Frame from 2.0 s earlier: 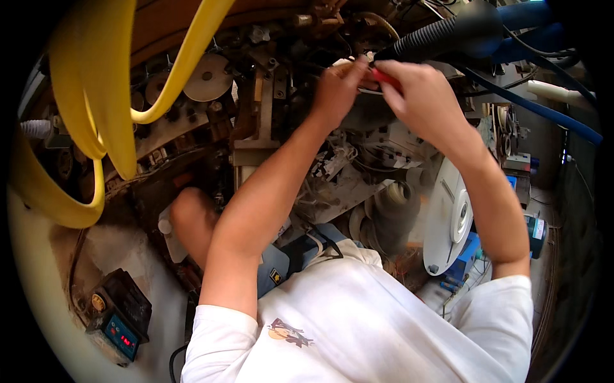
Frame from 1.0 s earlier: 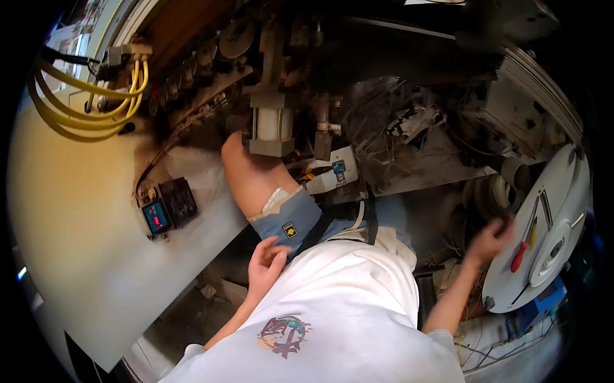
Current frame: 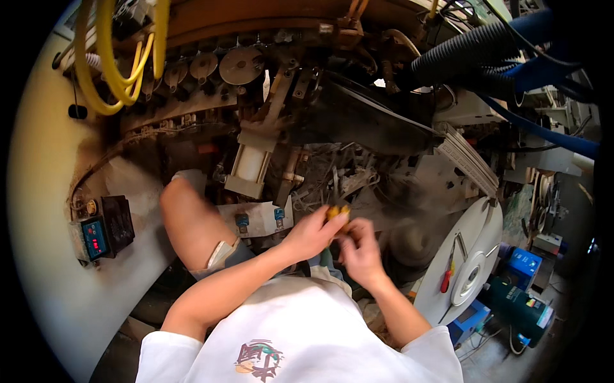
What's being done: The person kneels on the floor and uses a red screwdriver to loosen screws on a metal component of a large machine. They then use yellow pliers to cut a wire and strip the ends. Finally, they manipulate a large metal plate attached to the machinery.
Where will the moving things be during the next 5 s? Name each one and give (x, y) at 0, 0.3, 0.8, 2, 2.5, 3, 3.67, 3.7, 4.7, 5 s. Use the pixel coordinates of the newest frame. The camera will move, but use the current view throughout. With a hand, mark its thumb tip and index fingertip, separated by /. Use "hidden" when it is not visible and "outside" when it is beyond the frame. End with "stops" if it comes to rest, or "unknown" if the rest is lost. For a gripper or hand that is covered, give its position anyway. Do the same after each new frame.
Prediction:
yellow and green pliers: (338, 214) (366, 119) (375, 75) (360, 91) (375, 147) (369, 228) (379, 261) (379, 260) (364, 241) (387, 217)
left hand: (344, 217)/(336, 221) (380, 109)/(383, 131) (369, 62)/(381, 75) (372, 74)/(371, 91) (380, 149)/(382, 147) (371, 240)/(374, 217) (356, 238)/(361, 220) (353, 235)/(356, 219) (374, 187)/(372, 189) (360, 203)/(356, 203)
right hand: (346, 235)/(349, 224) (381, 124)/(379, 128) (384, 60)/(385, 89) (374, 107)/(373, 103) (382, 181)/(388, 146) (376, 239)/(379, 217) (377, 255)/(383, 233) (377, 254)/(383, 233) (388, 248)/(394, 230) (401, 231)/(400, 218)

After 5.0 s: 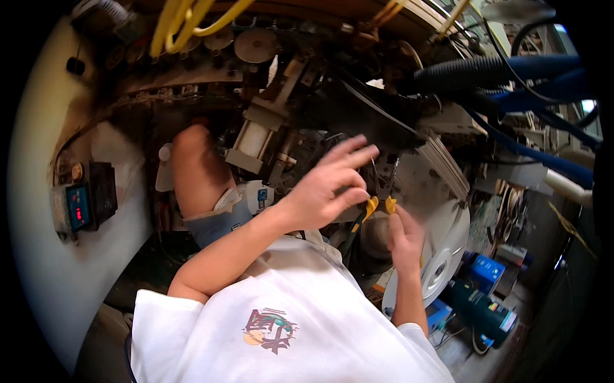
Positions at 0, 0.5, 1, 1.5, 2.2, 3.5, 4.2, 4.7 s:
yellow and green pliers: (381, 204) (368, 240) (384, 217) (354, 215) (316, 209) (336, 192) (382, 163) (378, 117)
left hand: (363, 188)/(358, 188) (363, 172)/(375, 163) (339, 207)/(346, 195) (313, 207)/(308, 204) (293, 181)/(290, 188) (321, 161)/(313, 165) (377, 151)/(375, 165) (378, 90)/(383, 112)
right hand: (387, 219)/(385, 208) (383, 252)/(386, 233) (391, 236)/(399, 222) (360, 237)/(366, 222) (323, 224)/(330, 211) (341, 203)/(347, 193) (399, 170)/(388, 171) (386, 115)/(378, 120)

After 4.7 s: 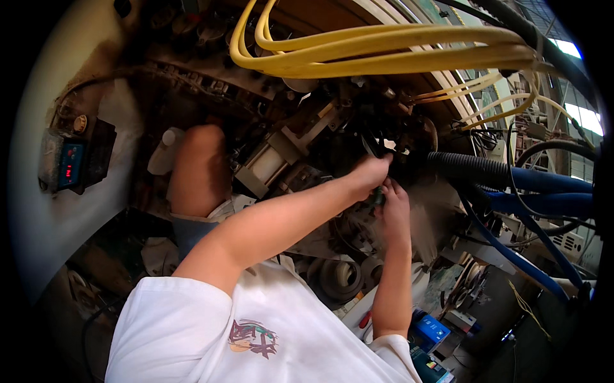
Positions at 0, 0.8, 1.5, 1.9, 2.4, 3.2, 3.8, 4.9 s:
yellow and green pliers: (382, 177) (400, 151) (393, 155) (394, 152) (397, 160) (388, 199) (379, 278) (356, 273)
left hand: (391, 153)/(388, 174) (398, 129)/(394, 159) (394, 136)/(386, 152) (396, 131)/(394, 145) (391, 128)/(394, 144) (392, 202)/(382, 206) (370, 272)/(380, 256) (352, 220)/(337, 220)
right hand: (390, 177)/(381, 180) (407, 141)/(388, 153) (398, 148)/(389, 156) (399, 142)/(389, 148) (403, 139)/(389, 147) (375, 218)/(390, 202) (371, 286)/(389, 278) (361, 284)/(358, 277)

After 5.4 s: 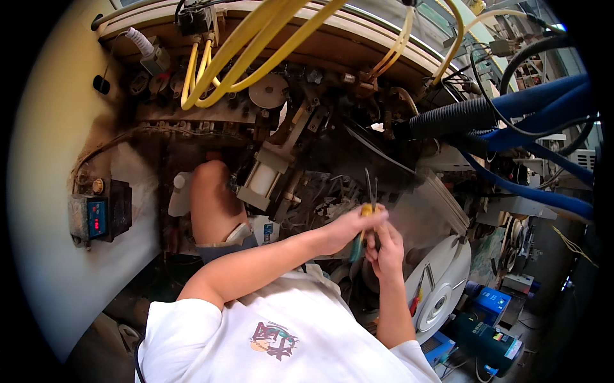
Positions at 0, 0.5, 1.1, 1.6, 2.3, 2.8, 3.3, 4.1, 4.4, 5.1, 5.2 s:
yellow and green pliers: (370, 210) (381, 139) (376, 124) (368, 119) (370, 121) (370, 125) (366, 129) (371, 215) (374, 253) (364, 270) (372, 262)
left hand: (380, 211)/(386, 216) (387, 135)/(378, 154) (381, 122)/(386, 135) (373, 122)/(379, 131) (375, 121)/(382, 135) (376, 127)/(380, 140) (372, 133)/(379, 142) (369, 232)/(364, 233) (352, 243)/(361, 224) (337, 218)/(328, 222) (340, 208)/(327, 221)
right hand: (384, 221)/(372, 221) (387, 152)/(384, 162) (385, 131)/(380, 146) (376, 117)/(375, 132) (379, 123)/(380, 138) (382, 130)/(381, 144) (369, 150)/(372, 139) (380, 234)/(379, 218) (381, 272)/(388, 251) (374, 282)/(381, 267) (384, 271)/(387, 259)

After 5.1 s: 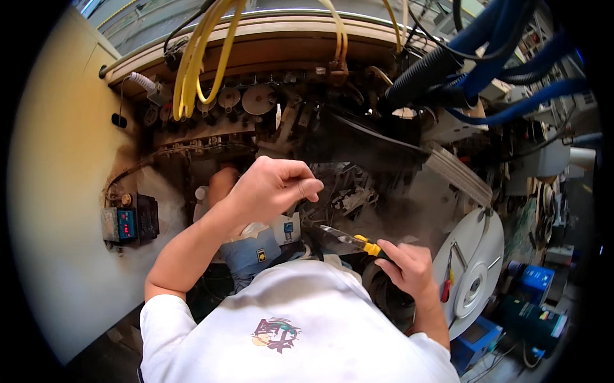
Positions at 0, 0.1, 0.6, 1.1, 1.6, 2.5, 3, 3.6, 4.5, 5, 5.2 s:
yellow and green pliers: (367, 246) (377, 238) (372, 156) (357, 118) (355, 108) (339, 106) (344, 109) (350, 112) (372, 181) (357, 220) (357, 227)
left hand: (321, 191)/(316, 198) (326, 184)/(321, 200) (364, 137)/(383, 148) (371, 121)/(376, 136) (352, 100)/(360, 118) (334, 95)/(357, 106) (338, 97)/(359, 109) (360, 117)/(375, 131) (374, 192)/(376, 195) (340, 209)/(347, 186) (334, 206)/(338, 195)
right hand: (380, 258)/(384, 241) (391, 247)/(392, 233) (384, 155)/(376, 165) (373, 126)/(369, 135) (372, 119)/(369, 126) (346, 102)/(349, 113) (349, 103)/(347, 108) (358, 119)/(357, 121) (369, 201)/(376, 181) (359, 244)/(369, 213) (359, 251)/(369, 219)

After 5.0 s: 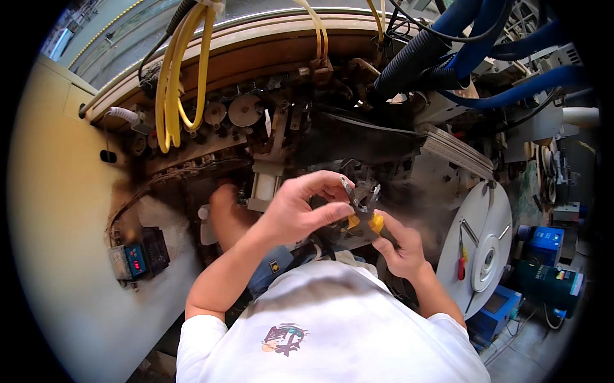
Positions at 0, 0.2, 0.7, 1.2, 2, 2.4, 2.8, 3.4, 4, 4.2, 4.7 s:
yellow and green pliers: (365, 219) (367, 228) (361, 252) (361, 227) (391, 213) (395, 212) (390, 218) (377, 218) (376, 223) (376, 229) (378, 230)
left hand: (346, 212)/(350, 188) (342, 211)/(344, 200) (322, 244)/(320, 241) (327, 195)/(327, 196) (360, 202)/(357, 206) (361, 203)/(356, 198) (355, 197)/(348, 196) (342, 215)/(341, 216) (339, 214)/(339, 196) (356, 220)/(356, 198) (340, 218)/(342, 212)
right hand: (370, 242)/(375, 210) (371, 249)/(376, 217) (375, 261)/(370, 238) (367, 246)/(369, 222) (405, 224)/(395, 213) (408, 224)/(399, 211) (403, 232)/(396, 217) (394, 233)/(385, 217) (391, 239)/(383, 222) (381, 246)/(381, 224) (376, 253)/(383, 230)

